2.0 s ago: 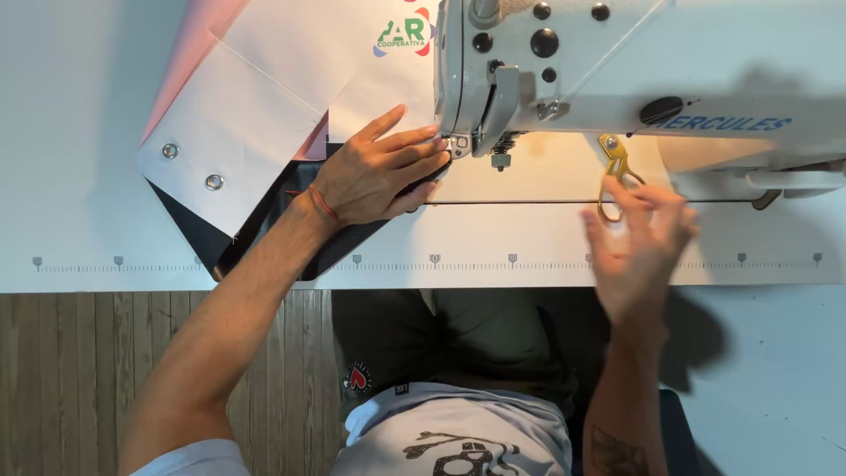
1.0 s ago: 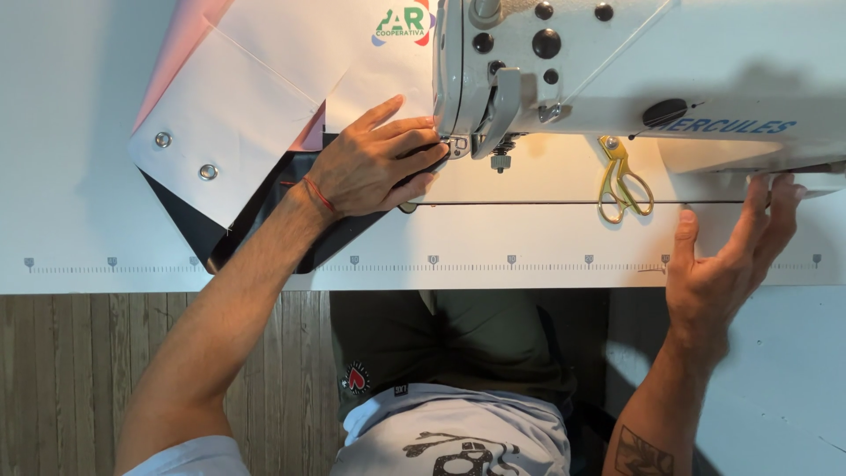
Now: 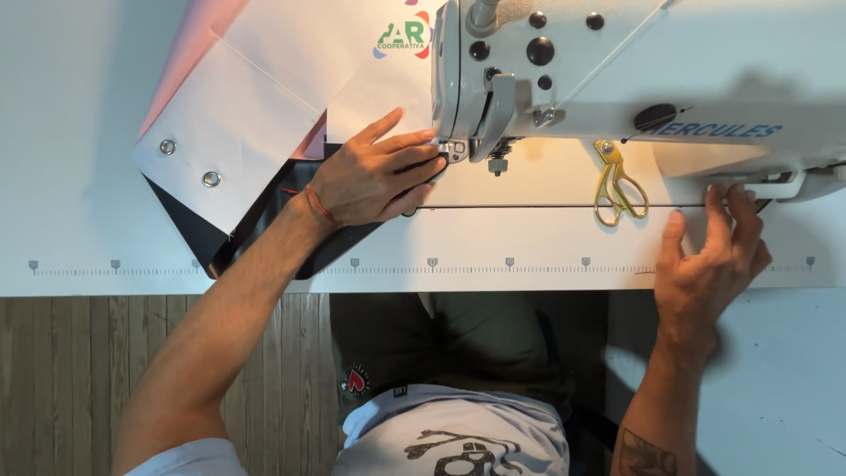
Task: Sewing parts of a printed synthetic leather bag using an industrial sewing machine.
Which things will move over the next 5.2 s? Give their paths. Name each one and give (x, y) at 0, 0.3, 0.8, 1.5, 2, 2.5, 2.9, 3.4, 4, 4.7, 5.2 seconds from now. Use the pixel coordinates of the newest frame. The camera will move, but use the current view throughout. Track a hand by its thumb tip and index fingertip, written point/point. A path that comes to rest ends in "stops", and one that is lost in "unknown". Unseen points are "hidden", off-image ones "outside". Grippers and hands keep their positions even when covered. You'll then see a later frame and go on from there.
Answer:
gold-handled scissors: (613, 165) (613, 165) (624, 154) (616, 181) (428, 283) (357, 219) (469, 269) (584, 205) (407, 325) hidden hidden
printed white, pink and black leather bag: (282, 115) (282, 120) (296, 109) (242, 123) (204, 162) (197, 175) (179, 175) (190, 182) (57, 315) (201, 435) outside
sewing machine reverse lever: (756, 190) (779, 184) (779, 184) (779, 184) (779, 184) (779, 184) (779, 184) (779, 184) hidden hidden hidden
left hand: (432, 188)/(438, 168) (431, 190)/(435, 172) (446, 175)/(443, 116) (402, 183)/(390, 114) (348, 205)/(345, 184) (340, 217)/(338, 195) (309, 234)/(283, 199) (295, 274)/(233, 253) (29, 461)/(50, 397) (294, 465)/(296, 418) outside/(198, 462)
right hand: (674, 223)/(709, 197) (655, 227)/(700, 197) (615, 199)/(627, 185) (628, 227)/(643, 190) (455, 305)/(433, 300) (395, 227)/(368, 250) (487, 299)/(477, 281) (574, 249)/(595, 222) outside outside (141, 427)/(130, 416)

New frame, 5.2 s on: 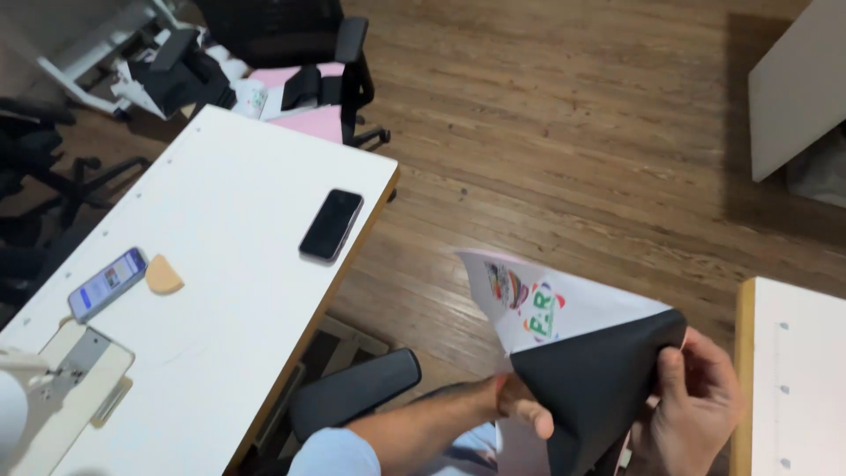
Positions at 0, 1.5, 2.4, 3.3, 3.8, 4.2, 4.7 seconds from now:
printed white, pink and black leather bag: (582, 350) (562, 333) (574, 326) (577, 328) (582, 311) (583, 314) (585, 318)
left hand: (541, 424)/(599, 365) (536, 345)/(546, 317) (535, 347)/(542, 336) (564, 368)/(568, 347) (577, 346)/(582, 333) (577, 337)/(580, 324) (582, 340)/(591, 325)
right hand: (666, 348)/(675, 339) (544, 347)/(563, 332) (558, 351)/(571, 329) (575, 380)/(587, 360) (575, 365)/(589, 346) (584, 357)/(597, 346) (595, 358)/(608, 349)

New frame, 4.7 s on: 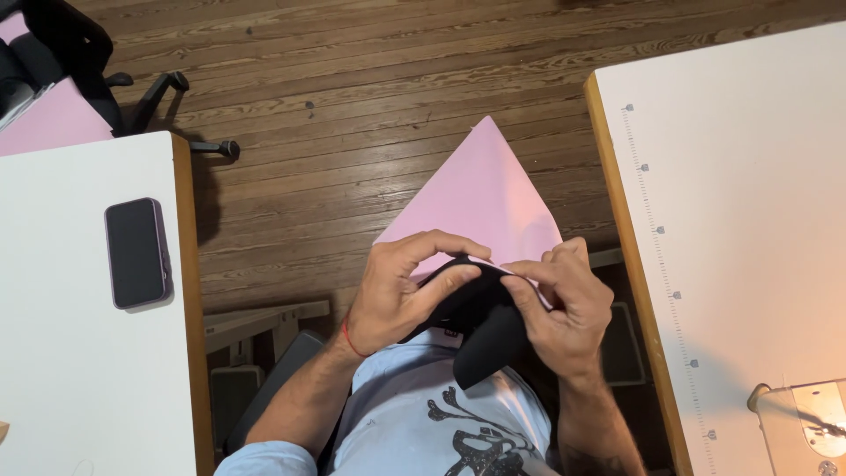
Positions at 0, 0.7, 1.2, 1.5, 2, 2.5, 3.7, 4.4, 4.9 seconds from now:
printed white, pink and black leather bag: (476, 245) (478, 247) (473, 306) (526, 297) (624, 286) (671, 329) (672, 336) (687, 324) (681, 316)
left hand: (475, 278)/(480, 255) (470, 233)/(463, 224) (509, 247)/(494, 226) outside (801, 365)/(813, 362) (842, 392)/(840, 365) (782, 408)/(831, 420) (776, 394)/(830, 399) (778, 391)/(834, 393)
right hand: (501, 282)/(512, 267) (491, 274)/(507, 266) (516, 281)/(529, 254) (831, 343)/(797, 319) (747, 383)/(805, 395) (748, 416)/(797, 426) (733, 420)/(771, 431) (736, 418)/(793, 429) (726, 412)/(783, 421)

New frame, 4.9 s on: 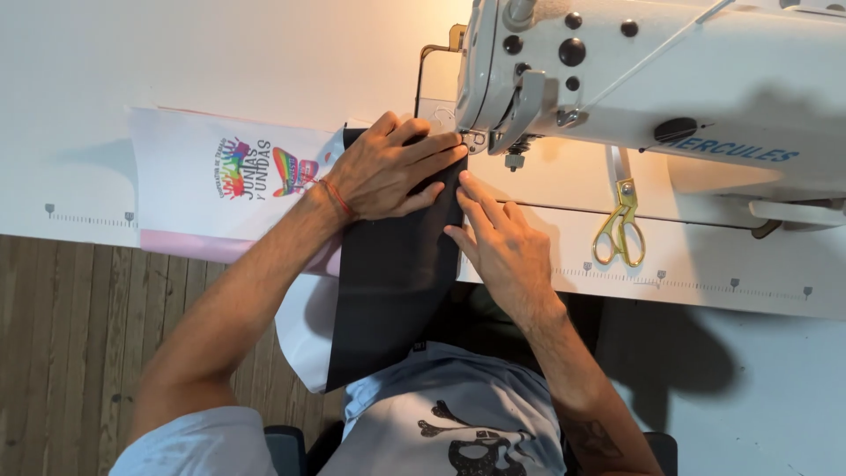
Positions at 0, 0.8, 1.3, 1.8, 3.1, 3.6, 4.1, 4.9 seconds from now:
printed white, pink and black leather bag: (337, 241) (333, 228) (332, 226) (329, 224) (329, 231) (327, 229) (322, 234) (330, 227)
left hand: (444, 185)/(457, 145) (444, 164)/(450, 127) (443, 161)/(452, 123) (443, 165)/(450, 126) (447, 187)/(459, 155) (434, 196)/(454, 167) (438, 202)/(450, 171) (441, 215)/(450, 168)
right hand: (450, 234)/(467, 195) (451, 214)/(466, 174) (449, 210)/(464, 166) (447, 206)/(461, 168) (443, 224)/(462, 182) (442, 227)/(466, 185) (441, 224)/(457, 179) (444, 224)/(460, 177)

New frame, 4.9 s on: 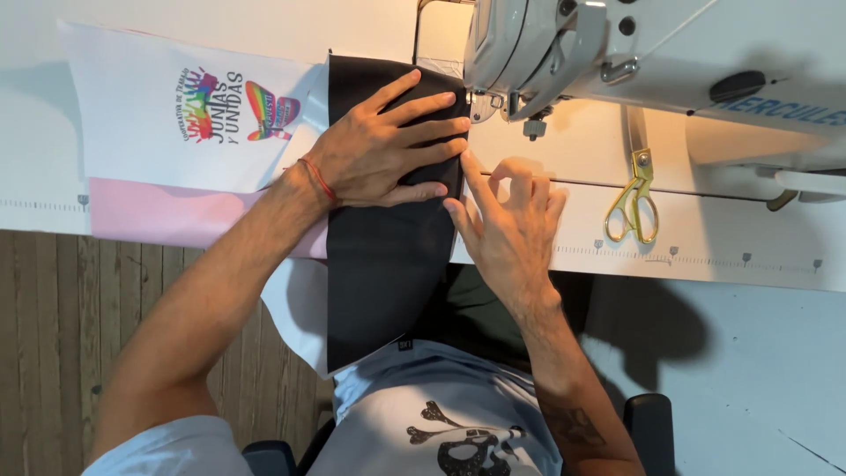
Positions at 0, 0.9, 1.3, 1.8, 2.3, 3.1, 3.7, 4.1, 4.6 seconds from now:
printed white, pink and black leather bag: (324, 212) (318, 209) (322, 212) (323, 210) (323, 212) (321, 196) (320, 197) (332, 196) (320, 210)
sewing machine reverse lever: (810, 182) (795, 189) (780, 190) (804, 184) (807, 184) stops
left hand: (446, 197)/(454, 145) (445, 194)/(454, 143) (447, 197)/(456, 144) (446, 198)/(457, 145) (445, 194)/(456, 141) (451, 168)/(462, 117) (326, 234)/(314, 237) (355, 285)/(367, 262) (396, 237)/(408, 221)
right hand: (449, 207)/(468, 154) (703, 215)/(756, 191) (705, 215)/(734, 187) (707, 209)/(760, 179) (703, 222)/(782, 196) (705, 218)/(786, 192) (454, 307)/(457, 280) (418, 328)/(429, 284) (421, 349)/(421, 296)

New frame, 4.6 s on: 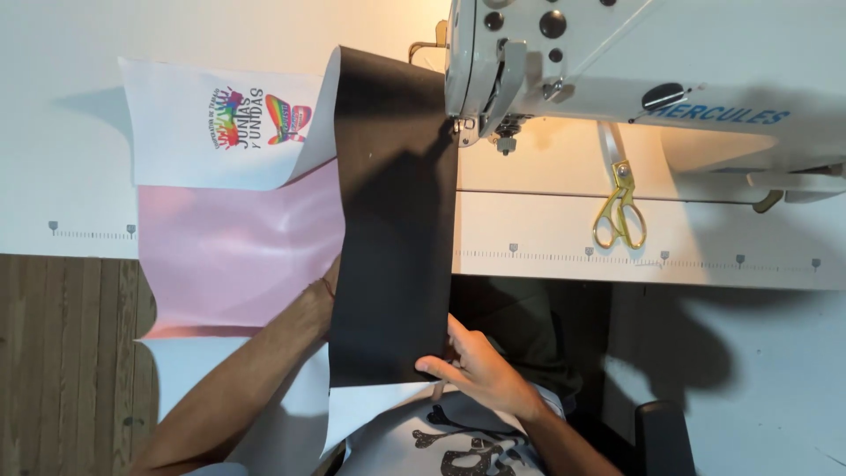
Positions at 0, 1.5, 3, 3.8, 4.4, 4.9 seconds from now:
printed white, pink and black leather bag: (324, 231) (327, 215) (327, 222) (321, 208) (318, 194) (316, 195)
left hand: (395, 255)/(407, 239) (338, 208)/(340, 186) (433, 193)/(452, 166) (447, 229)/(447, 167) (448, 215)/(448, 155) (447, 203)/(448, 147)
right hand: (421, 361)/(421, 310) (425, 248)/(445, 225) (438, 264)/(459, 205) (440, 264)/(459, 205) (441, 247)/(461, 188) (445, 235)/(461, 177)

